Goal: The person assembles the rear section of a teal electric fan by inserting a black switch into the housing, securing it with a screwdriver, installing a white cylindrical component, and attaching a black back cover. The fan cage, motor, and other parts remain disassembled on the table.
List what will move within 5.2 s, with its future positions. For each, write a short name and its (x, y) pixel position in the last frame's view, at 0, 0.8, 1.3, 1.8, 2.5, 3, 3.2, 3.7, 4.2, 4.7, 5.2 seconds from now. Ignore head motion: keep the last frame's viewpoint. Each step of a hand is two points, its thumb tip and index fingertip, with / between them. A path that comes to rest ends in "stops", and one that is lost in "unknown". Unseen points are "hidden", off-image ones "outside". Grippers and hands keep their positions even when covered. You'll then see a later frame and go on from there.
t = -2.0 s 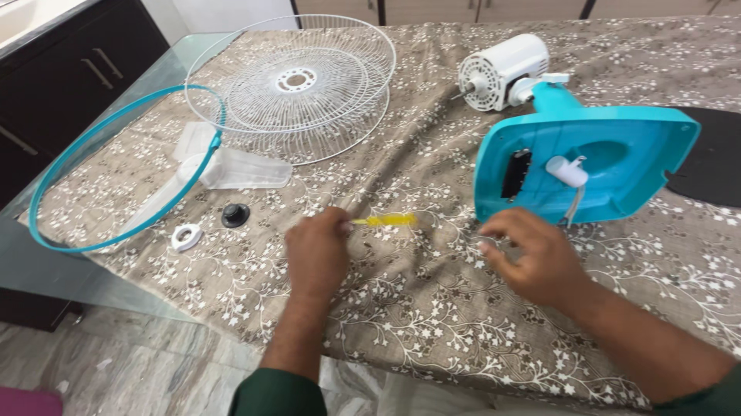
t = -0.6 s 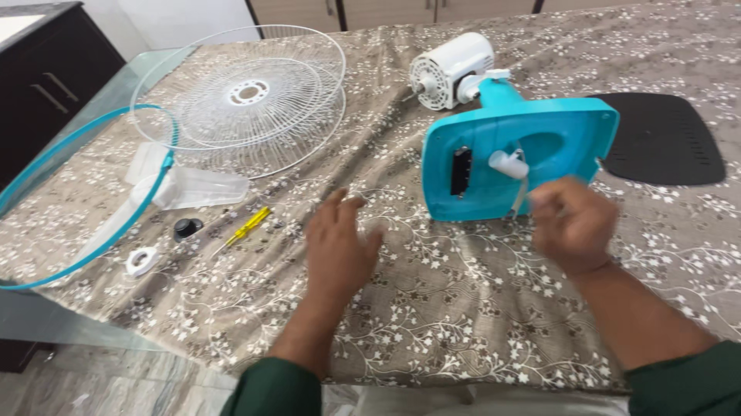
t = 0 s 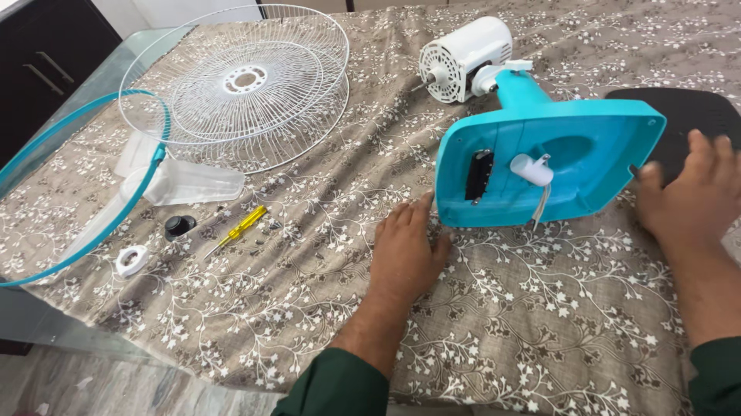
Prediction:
black base cover: (683, 129) (699, 122) outside (552, 302) (553, 193) (545, 200) (532, 186) (543, 174) (537, 173) stops
teal fan base with white motor: (533, 118) (533, 118) (533, 118) (533, 118) (533, 118) (533, 118) (524, 108) (530, 108) (532, 106) (522, 112) (521, 107)
left hand: (448, 234)/(425, 191) (442, 234)/(424, 205) (436, 231)/(413, 194) (488, 266)/(451, 236) (468, 242)/(447, 242) (466, 239)/(442, 228) (452, 227)/(427, 200) (445, 201)/(429, 196) (457, 195)/(426, 149) (460, 193)/(418, 144) (455, 193)/(413, 147)
right hand: (645, 165)/(689, 140) (661, 154)/(692, 140) (671, 188)/(644, 169) (576, 240)/(549, 223) (601, 222)/(574, 207) (594, 219)/(608, 209) (582, 204)/(613, 198) (595, 186)/(618, 163) (599, 173)/(598, 152) (597, 176)/(587, 162) (591, 179)/(585, 155)

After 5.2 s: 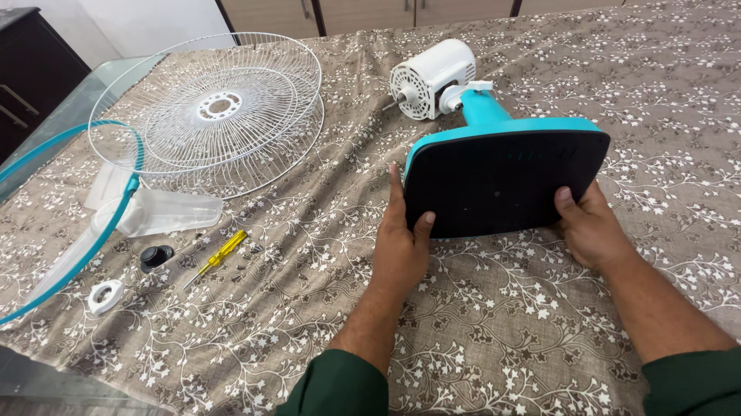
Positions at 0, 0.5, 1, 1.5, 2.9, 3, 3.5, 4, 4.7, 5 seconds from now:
left hand: (432, 209)/(389, 166) (411, 205)/(409, 176) (419, 204)/(396, 174) (410, 201)/(402, 186) (387, 193)/(389, 161) (387, 194)/(388, 165) (390, 198)/(385, 163) (391, 196)/(401, 171) (407, 195)/(402, 170) (427, 161)/(404, 140)
right hand: (561, 187)/(554, 165) (587, 175)/(573, 148) (581, 168)/(561, 150) (538, 214)/(549, 176) (600, 170)/(543, 155) (596, 168)/(546, 157) (594, 174)/(553, 160) (595, 176)/(553, 164) (548, 188)/(544, 171) (547, 185)/(541, 168)

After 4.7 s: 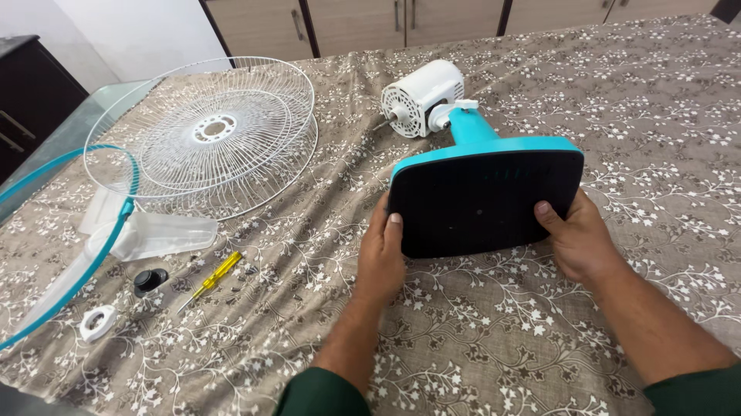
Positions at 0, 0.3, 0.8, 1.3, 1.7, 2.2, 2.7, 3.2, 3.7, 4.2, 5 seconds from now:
yellow screwdriver: (213, 280) (213, 280) (213, 280) (213, 280) (213, 280) (213, 280) (213, 280) (213, 280) (213, 280) (196, 290) (187, 304)
left hand: (397, 212)/(393, 187) (416, 180)/(394, 158) (420, 169)/(405, 160) (434, 176)/(407, 160) (443, 230)/(406, 196) (441, 231)/(401, 196) (430, 250)/(398, 202) (426, 254)/(379, 200) (278, 279)/(271, 268) (191, 306)/(184, 304) (195, 319)/(180, 310)
right hand: (539, 202)/(534, 184) (537, 199)/(531, 182) (554, 147)/(545, 152) (550, 160)/(551, 161) (530, 205)/(534, 191) (510, 226)/(533, 186) (513, 248)/(524, 220) (542, 206)/(588, 166) (388, 329)/(374, 280) (359, 354)/(334, 295) (363, 360)/(336, 299)

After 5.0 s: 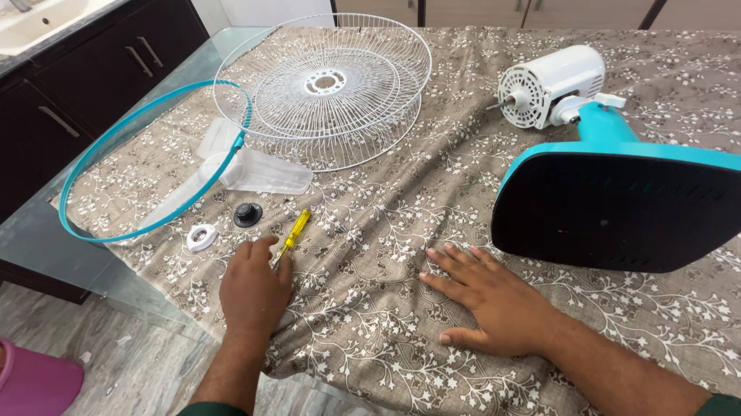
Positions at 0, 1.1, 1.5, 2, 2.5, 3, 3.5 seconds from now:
left hand: (290, 255)/(278, 243) (341, 228)/(340, 229) (345, 226)/(342, 225) (328, 218)/(322, 217) (437, 274)/(432, 268) (358, 240)/(338, 222) (327, 251)/(282, 219)
right hand: (438, 335)/(421, 270) (440, 342)/(422, 274) (442, 341)/(424, 273) (443, 341)/(427, 274) (450, 306)/(442, 255) (447, 304)/(429, 262) (463, 308)/(442, 294)

